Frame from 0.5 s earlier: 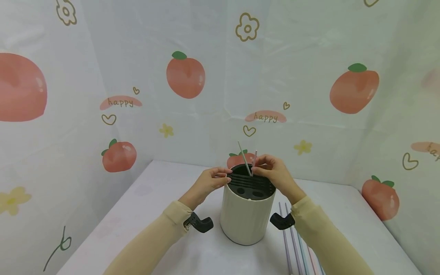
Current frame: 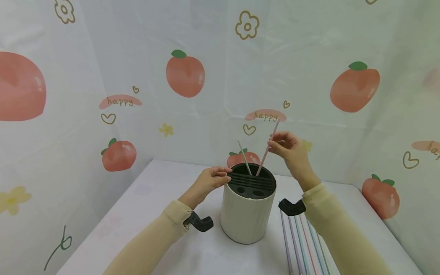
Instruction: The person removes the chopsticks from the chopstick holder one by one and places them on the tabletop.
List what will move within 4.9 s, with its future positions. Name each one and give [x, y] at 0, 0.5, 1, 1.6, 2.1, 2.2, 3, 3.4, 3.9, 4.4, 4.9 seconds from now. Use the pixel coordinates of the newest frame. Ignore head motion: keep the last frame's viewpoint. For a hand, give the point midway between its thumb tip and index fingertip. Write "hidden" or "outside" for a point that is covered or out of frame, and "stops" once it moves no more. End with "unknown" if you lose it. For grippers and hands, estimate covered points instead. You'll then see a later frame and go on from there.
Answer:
pink chopstick: [268, 148] [323, 137] [330, 194] [327, 233] [327, 239] stops
right hand: [269, 140] [335, 122] [330, 181] [323, 221] [320, 226] [319, 226] [318, 227] [315, 191] [276, 142] [248, 144] [240, 152]

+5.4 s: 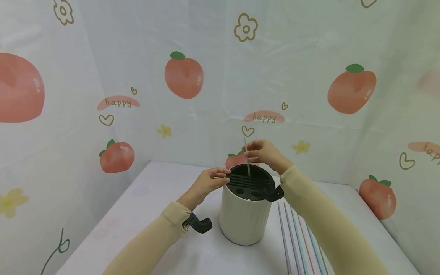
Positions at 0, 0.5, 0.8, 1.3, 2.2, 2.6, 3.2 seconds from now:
pale green chopstick: [247, 157] [286, 135] [316, 145] [339, 214] [333, 240] [332, 241] hidden
right hand: [242, 152] [299, 113] [331, 122] [338, 189] [325, 225] [323, 225] unknown

